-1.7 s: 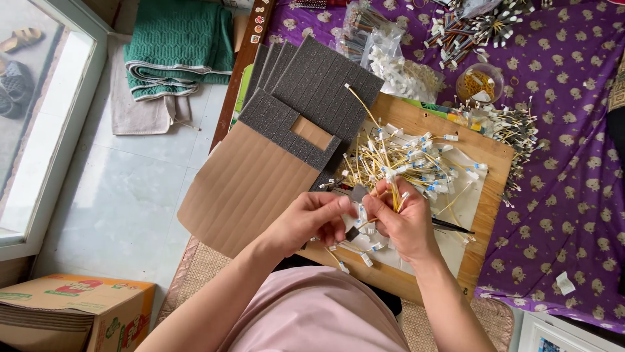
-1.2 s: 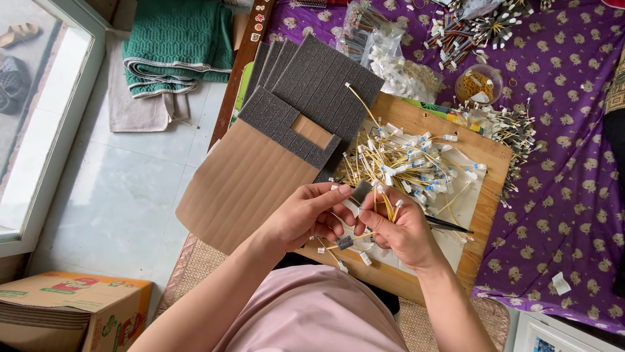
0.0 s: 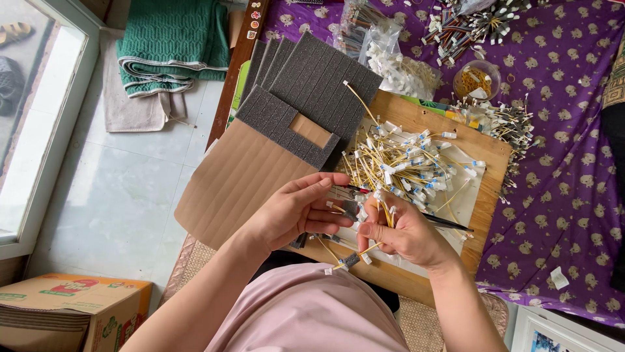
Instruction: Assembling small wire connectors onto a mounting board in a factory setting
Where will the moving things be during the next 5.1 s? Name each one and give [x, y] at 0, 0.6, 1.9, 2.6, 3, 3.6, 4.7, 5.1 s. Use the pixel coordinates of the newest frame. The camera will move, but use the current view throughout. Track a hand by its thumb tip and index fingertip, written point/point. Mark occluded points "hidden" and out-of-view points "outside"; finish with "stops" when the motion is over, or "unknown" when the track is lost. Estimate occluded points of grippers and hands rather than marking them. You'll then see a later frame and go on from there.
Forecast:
bunch of yellow connector wires: [387, 212] [385, 212] [378, 205] [414, 203] [458, 201] [378, 189] stops
small gray foam pad: [351, 208] [349, 221] hidden hidden hidden hidden hidden hidden
yellow wire with white connectors: [339, 207] [356, 224] [352, 214] [357, 213] [346, 219] [346, 226] stops
left hand: [331, 181]/[348, 181] [339, 217]/[360, 198] [346, 217]/[354, 208] [347, 213]/[348, 206] [330, 212]/[331, 204] [327, 206]/[331, 205] [325, 165]/[332, 148] [328, 159]/[322, 154]
right hand: [358, 225]/[369, 223] [358, 227]/[368, 223] [354, 213]/[362, 217] [409, 181]/[393, 177] [469, 177]/[453, 167] [358, 189]/[358, 197] [357, 196]/[358, 189] [356, 193]/[358, 189]

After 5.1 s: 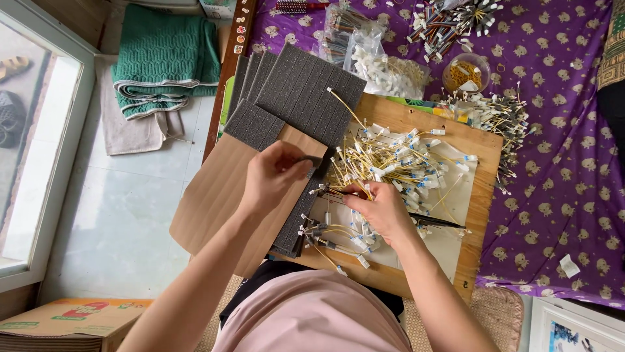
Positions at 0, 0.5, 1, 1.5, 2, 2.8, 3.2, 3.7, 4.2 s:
bunch of yellow connector wires: [365, 189] [365, 190] [364, 188] [365, 188] [367, 191] [390, 195] [391, 204] [372, 205] [382, 202]
small gray foam pad: [310, 160] [332, 206] [337, 198] [338, 198] [341, 194] [350, 202] [345, 206] [339, 216] [343, 211]
yellow wire with white connectors: hidden hidden hidden hidden [326, 190] [357, 199] [334, 204] [329, 219] [331, 212]
left hand: [310, 165]/[303, 160] [326, 211]/[324, 208] [334, 205]/[331, 203] [335, 205]/[330, 204] [344, 193]/[334, 200] [340, 181]/[363, 191] [339, 198]/[346, 186] [335, 208]/[341, 187] [349, 226]/[349, 171]
right hand: [342, 196]/[344, 192] [343, 198]/[347, 195] [341, 198]/[345, 193] [341, 197]/[345, 193] [344, 201]/[344, 190] [358, 204]/[364, 201] [360, 209]/[361, 209] [353, 218]/[353, 211] [353, 213]/[355, 211]

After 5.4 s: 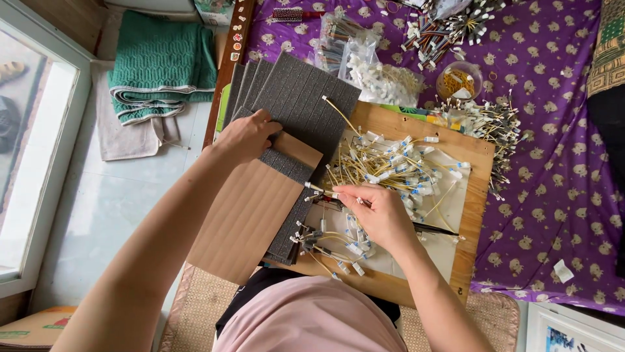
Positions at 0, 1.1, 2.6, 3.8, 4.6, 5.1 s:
bunch of yellow connector wires: [353, 198] [354, 204] [357, 208] [418, 214] [386, 247] [390, 260]
small gray foam pad: [272, 139] [286, 147] [333, 206] [305, 203] [333, 221] [338, 247]
yellow wire with white connectors: hidden hidden hidden hidden [343, 231] [349, 245]
left hand: [270, 144]/[278, 128] [282, 157]/[275, 147] [333, 209]/[329, 212] [294, 181]/[293, 185] [322, 214]/[336, 240] [338, 263]/[352, 231]
right hand: [341, 193]/[334, 190] [348, 203]/[344, 198] [350, 205]/[367, 235] [398, 206]/[385, 211] [347, 239]/[350, 237] [354, 247]/[355, 252]

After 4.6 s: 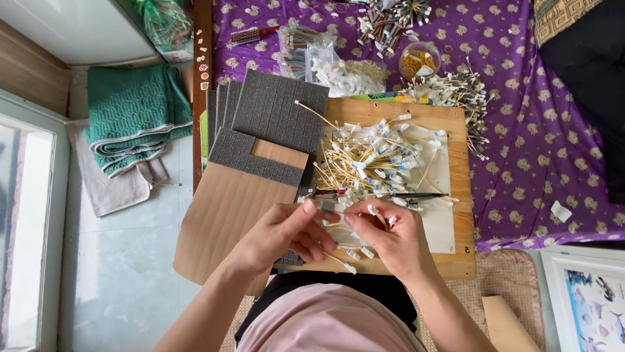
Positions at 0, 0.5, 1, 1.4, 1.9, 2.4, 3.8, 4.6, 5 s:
bunch of yellow connector wires: [381, 217] [387, 228] [398, 220] [394, 210] [380, 197] [343, 192] [342, 194] [346, 191] [347, 191]
brown backing sheet with foam pads: [239, 207] [239, 207] [239, 207] [239, 207] [239, 207] [239, 207] [254, 207] [248, 207] [249, 204]
small gray foam pad: [327, 206] [338, 229] [353, 212] [358, 222] hidden hidden hidden hidden hidden
yellow wire with white connectors: [339, 213] [348, 225] [341, 210] [349, 224] [346, 221] hidden hidden hidden hidden
left hand: [315, 201]/[335, 224] [341, 243]/[348, 212] [341, 214]/[340, 171] [369, 232]/[363, 183] [336, 216]/[338, 209] [309, 186]/[316, 193] [296, 267]/[297, 227] [246, 155]/[253, 134] [247, 157]/[240, 138]
right hand: [344, 219]/[346, 217] [352, 225]/[354, 229] [369, 224]/[369, 229] [365, 217]/[369, 226] [373, 198]/[357, 197] [332, 194]/[326, 189] [337, 198]/[332, 193] [339, 196]/[332, 193] [339, 192]/[331, 190]

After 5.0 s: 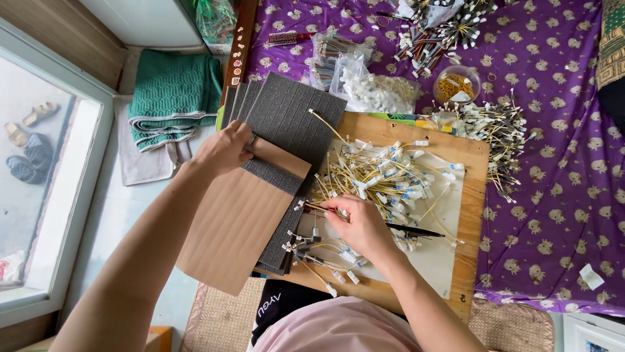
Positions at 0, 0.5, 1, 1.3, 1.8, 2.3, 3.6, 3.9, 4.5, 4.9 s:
bunch of yellow connector wires: [337, 212] [337, 209] [339, 212] [339, 211] [350, 221] [352, 233] [320, 219] [328, 205] [324, 211] [336, 211]
brown backing sheet with foam pads: [242, 205] [229, 209] [229, 209] [229, 209] [229, 209] [229, 209] [229, 209] [229, 209] [226, 201] [226, 203]
small gray foam pad: [250, 146] [295, 211] [318, 215] [319, 211] [318, 210] [318, 217] hidden hidden hidden hidden
yellow wire with white connectors: hidden hidden hidden [315, 205] [315, 218] [309, 217] [309, 211] [302, 200] [297, 240] [297, 240]
left hand: [250, 158]/[246, 139] [281, 212]/[274, 196] [315, 220]/[312, 221] [319, 208]/[314, 215] [283, 192]/[317, 208] [309, 217]/[317, 200] [305, 210]/[308, 202] [295, 191]/[297, 191] [286, 184]/[296, 174] [296, 204]/[286, 194]
right hand: [328, 212]/[322, 207] [330, 214]/[324, 208] [328, 212]/[322, 206] [332, 215]/[325, 207] [327, 220]/[330, 224] [329, 225]/[325, 232] [317, 220]/[312, 168] [319, 203]/[313, 185] [317, 209]/[316, 209] [327, 211]/[329, 202]

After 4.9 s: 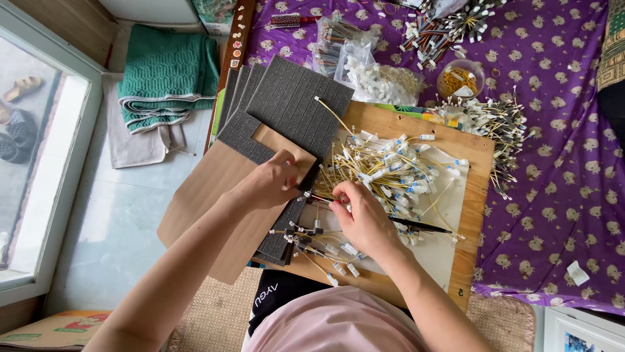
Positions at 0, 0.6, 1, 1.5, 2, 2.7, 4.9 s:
bunch of yellow connector wires: [342, 205] [347, 207] [346, 208] [350, 205] [368, 212] [376, 215] [360, 180]
small gray foam pad: [296, 186] [318, 212] [324, 206] [326, 210] [335, 216] [335, 220] hidden
yellow wire with white connectors: hidden hidden hidden [323, 198] [327, 208] [324, 222] hidden
left hand: [300, 196]/[290, 186] [314, 220]/[310, 209] [321, 214]/[318, 215] [315, 207]/[318, 223] [331, 213]/[335, 203] [334, 235]/[330, 181] [352, 195]/[356, 182]
right hand: [334, 205]/[335, 196] [335, 206]/[330, 201] [334, 207]/[330, 200] [338, 205]/[335, 202] [344, 210]/[344, 214] [344, 222]/[346, 227] [375, 199]/[396, 109]

